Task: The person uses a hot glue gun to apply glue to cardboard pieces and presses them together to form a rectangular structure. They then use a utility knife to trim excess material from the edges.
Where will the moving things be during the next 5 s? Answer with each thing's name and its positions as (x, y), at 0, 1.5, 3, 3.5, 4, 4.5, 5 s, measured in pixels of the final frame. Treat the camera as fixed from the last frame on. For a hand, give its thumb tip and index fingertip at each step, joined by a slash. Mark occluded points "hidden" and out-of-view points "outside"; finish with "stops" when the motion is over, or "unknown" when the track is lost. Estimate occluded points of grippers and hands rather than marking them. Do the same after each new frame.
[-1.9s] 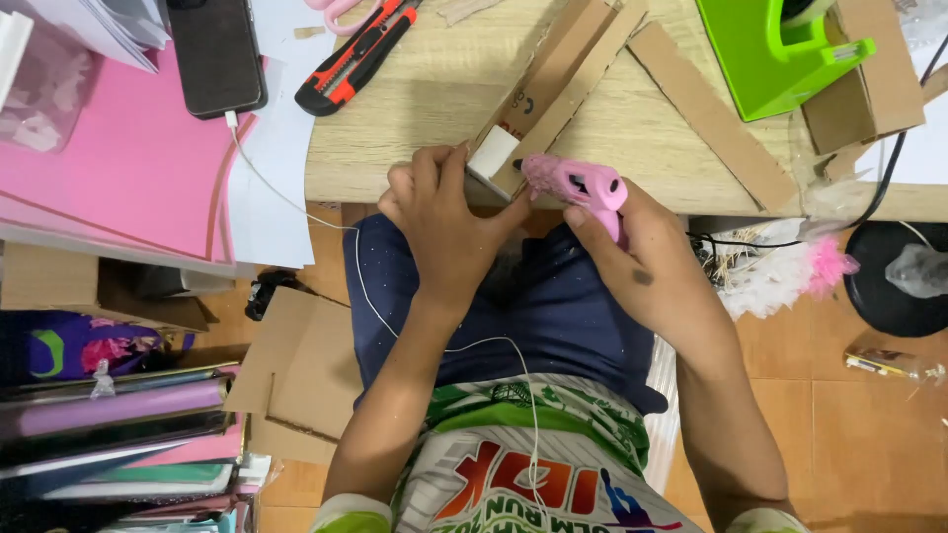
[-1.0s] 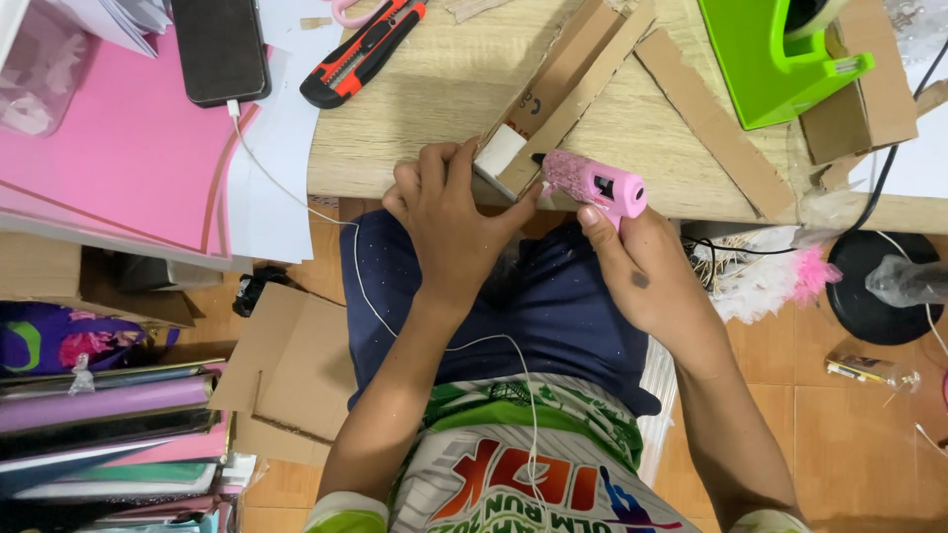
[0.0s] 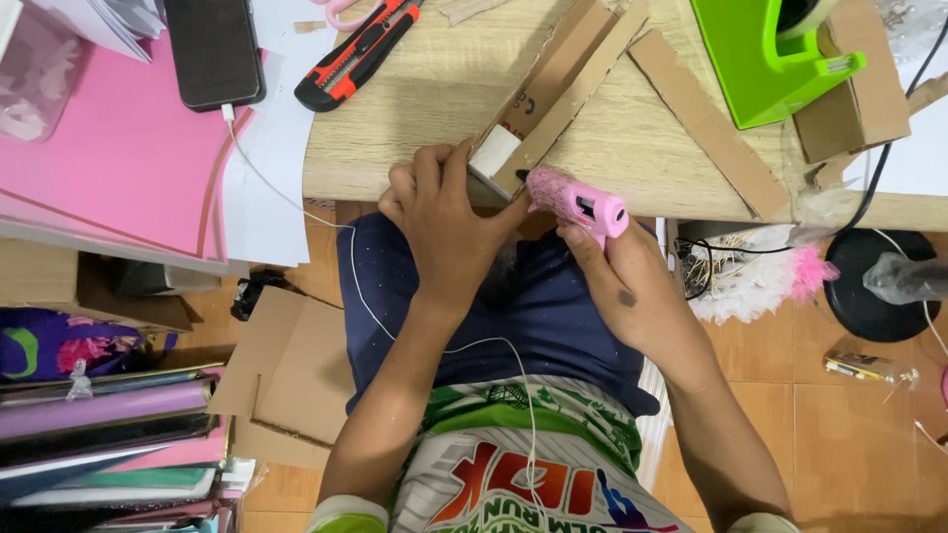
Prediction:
pink hot glue gun: (578, 203) (580, 202) (472, 187) (433, 158) (448, 111) (521, 152) (583, 186)
long rectangular cardboard box: (557, 92) (555, 90) (556, 55) stops
long translucent glue stick: hidden hidden hidden hidden hidden (648, 214) (688, 262)
left hand: (537, 189)/(473, 148) (540, 187)/(467, 147) (509, 203)/(525, 185) (478, 212)/(433, 146) (480, 177)/(437, 106) (542, 236)/(491, 158) (574, 266)/(554, 183)
right hand: (574, 227)/(561, 224) (582, 234)/(579, 225) outside unknown

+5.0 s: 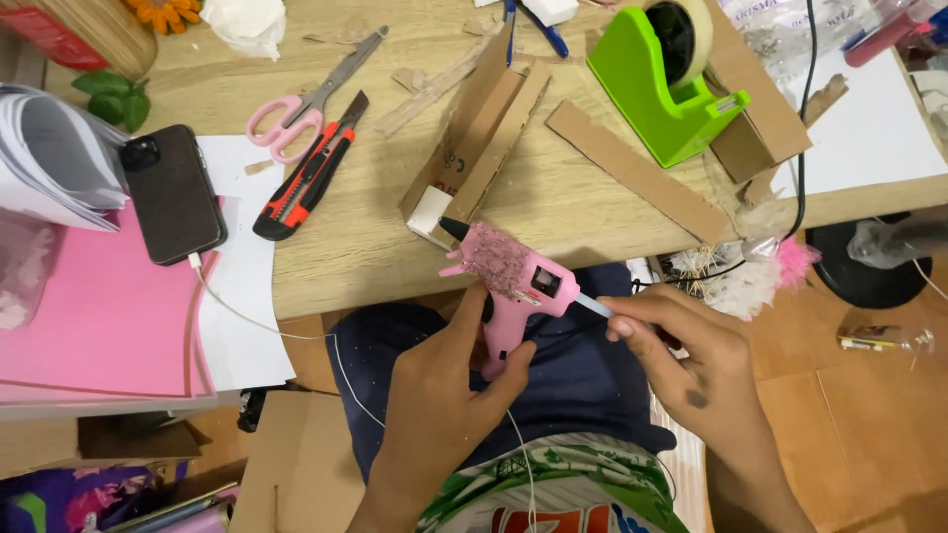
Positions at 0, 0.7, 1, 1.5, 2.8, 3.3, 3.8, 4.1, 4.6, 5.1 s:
pink hot glue gun: (517, 274) (533, 214) (571, 228) (560, 214) (506, 220) (501, 233) (506, 244) (488, 237) (506, 241) (532, 203)
long translucent glue stick: (630, 323) (774, 334) (771, 334) (727, 260) (680, 230) (681, 256) (688, 284) (674, 266) (685, 269) (696, 201)
left hand: (527, 349)/(489, 278) (558, 294)/(521, 227) (584, 318)/(548, 252) (505, 311)/(490, 267) (389, 196)/(407, 211) (387, 197)/(409, 217) (389, 196)/(411, 223) (394, 197)/(410, 223) (394, 192)/(394, 242) (391, 203)/(402, 243)
right hand: (616, 321)/(599, 309) (648, 320)/(597, 261) (586, 265)/(592, 308) (568, 239)/(551, 246) (519, 249)/(530, 247) (516, 261)/(532, 258) (519, 270)/(533, 266) (504, 268)/(514, 260) (518, 268)/(525, 258) (545, 228)/(527, 239)

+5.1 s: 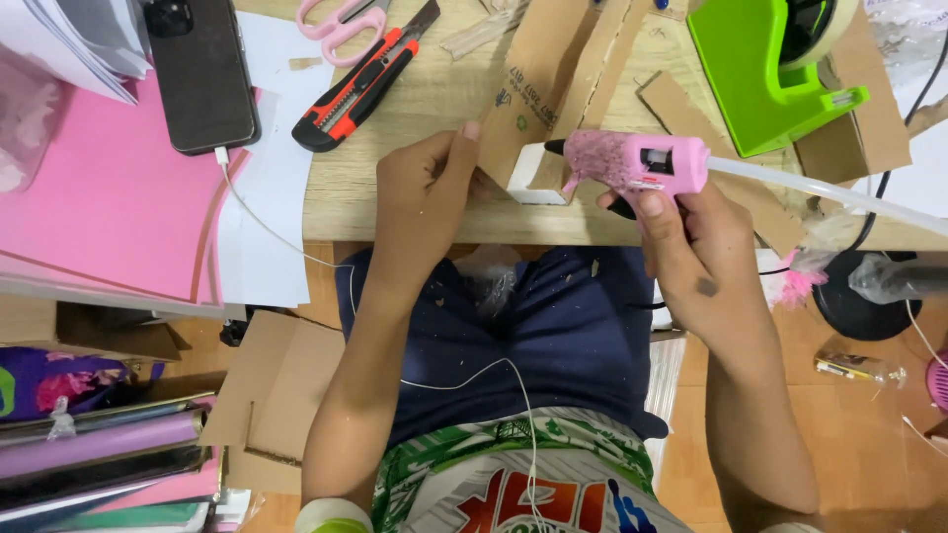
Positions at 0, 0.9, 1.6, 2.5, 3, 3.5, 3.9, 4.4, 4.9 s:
pink hot glue gun: (637, 161) (557, 181) (514, 227) (534, 181) (533, 200) (532, 215) (529, 215) (505, 216) (493, 212)
long rectangular cardboard box: (566, 71) (609, 97) (601, 104) (584, 113) stops
long translucent glue stick: (844, 194) (588, 384) (315, 371) (318, 129) (302, 257) (302, 271) (309, 248) (288, 252) (286, 235)
left hand: (475, 130)/(474, 179) (570, 263)/(538, 190) (533, 246)/(544, 224) (549, 200)/(487, 215) (544, 220)/(494, 227) (542, 238)/(502, 235) (541, 235)/(535, 218) (517, 237)/(474, 235) (504, 235)/(503, 207)
right hand: (651, 192)/(615, 201) (581, 238)/(583, 173) (586, 232)/(626, 160) (589, 231)/(605, 163) (601, 231)/(609, 161) stops

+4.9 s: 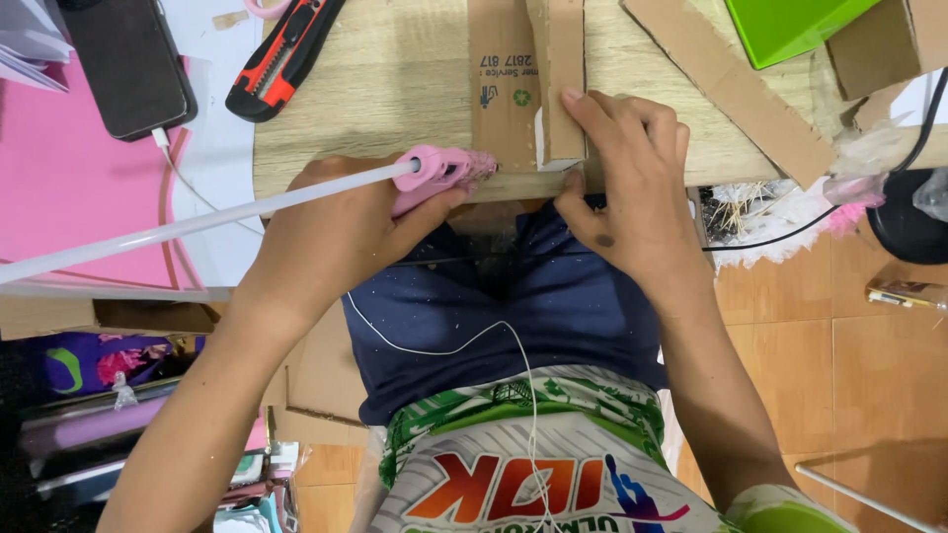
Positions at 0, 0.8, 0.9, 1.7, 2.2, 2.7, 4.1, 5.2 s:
pink hot glue gun: (441, 170) (428, 142) (429, 131) (433, 146) (461, 134) (459, 149) (398, 77) (398, 77)
long rectangular cardboard box: (539, 40) (540, 39) (541, 38) (542, 37) (542, 39) (544, 38) (575, 93) (368, 186)
long translucent glue stick: (200, 222) (194, 194) (193, 179) (203, 207) (225, 142) (228, 164) (436, 325) (436, 325)
left hand: (455, 196)/(455, 162) (444, 168)/(463, 128) (443, 158)/(456, 117) (446, 170)/(435, 157) (473, 160)/(472, 128) (464, 174)/(454, 158) (482, 307)/(513, 234) (534, 326)/(523, 250)
right hand: (577, 180)/(568, 94) (576, 178)/(567, 95) (576, 177)/(568, 95) (579, 178)/(571, 95) (577, 179)/(569, 97) (580, 180)/(570, 99) (579, 267)/(724, 195) (497, 348)/(555, 242)

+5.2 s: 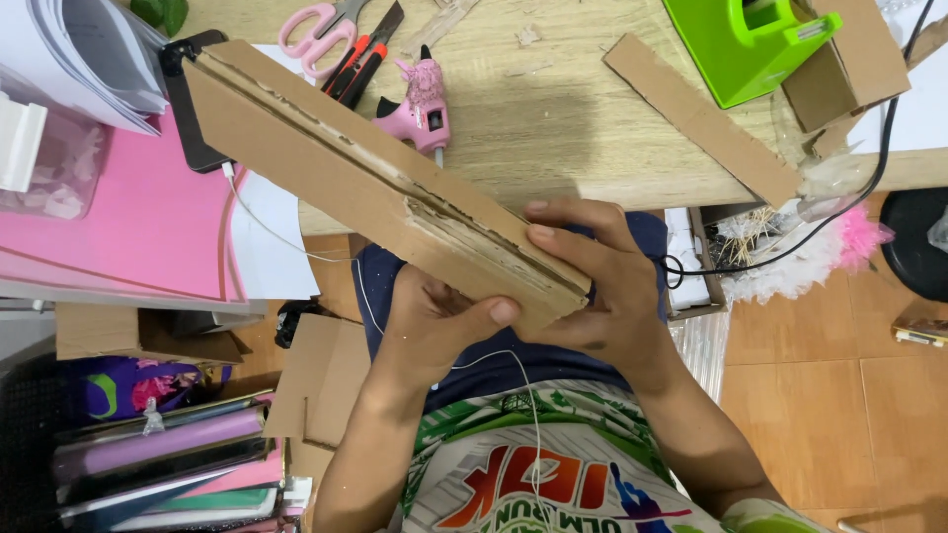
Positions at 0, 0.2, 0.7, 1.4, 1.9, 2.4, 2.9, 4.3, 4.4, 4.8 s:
long rectangular cardboard box: (393, 190) (387, 175) (343, 287) (376, 187) (598, 78) (585, 79) (620, 166) (575, 115) (576, 90) (595, 113)
left hand: (523, 304)/(514, 245) (511, 289)/(503, 245) (538, 321)/(520, 279) (525, 277)/(505, 228) (546, 214)/(536, 163) (549, 167)/(538, 132) (529, 142)/(539, 117) (490, 112)/(514, 64) (485, 89)/(512, 51) (478, 103)/(498, 93)
right hand: (493, 324)/(534, 229) (493, 330)/(530, 216) (538, 314)/(533, 241) (526, 257)/(521, 227) (555, 211)/(575, 183) (558, 166)/(570, 135) (572, 247)/(563, 254) (545, 126)/(529, 62) (536, 87)/(527, 40) (535, 121)/(532, 65)

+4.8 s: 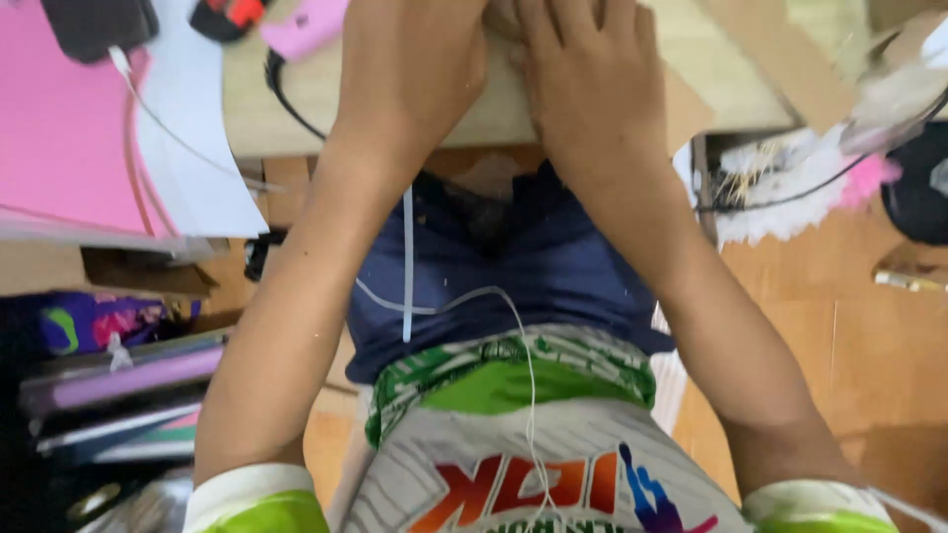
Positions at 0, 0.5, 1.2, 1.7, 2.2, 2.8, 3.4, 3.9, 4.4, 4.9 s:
long rectangular cardboard box: (592, 52) (595, 114) (599, 321) (484, 300) (509, 273) (494, 284) (537, 202) (559, 181) (528, 59) (589, 0)
left hand: (449, 33)/(473, 21) (571, 117)/outside (572, 339)/(585, 252) (478, 236)/(485, 150) (446, 132)/(534, 108) (468, 137)/(519, 142) (541, 194)/(499, 96) (555, 245)/(526, 127) (533, 173)/(438, 53) (346, 93)/(325, 32)
right hand: (519, 61)/outside (626, 178)/(616, 45) (584, 339)/(590, 251) (672, 230)/(652, 222) (627, 174)/(602, 247) (507, 270)/(506, 170) (568, 225)/(557, 146) (585, 218)/(557, 143) (543, 221)/(568, 102) (550, 152)/(576, 110)

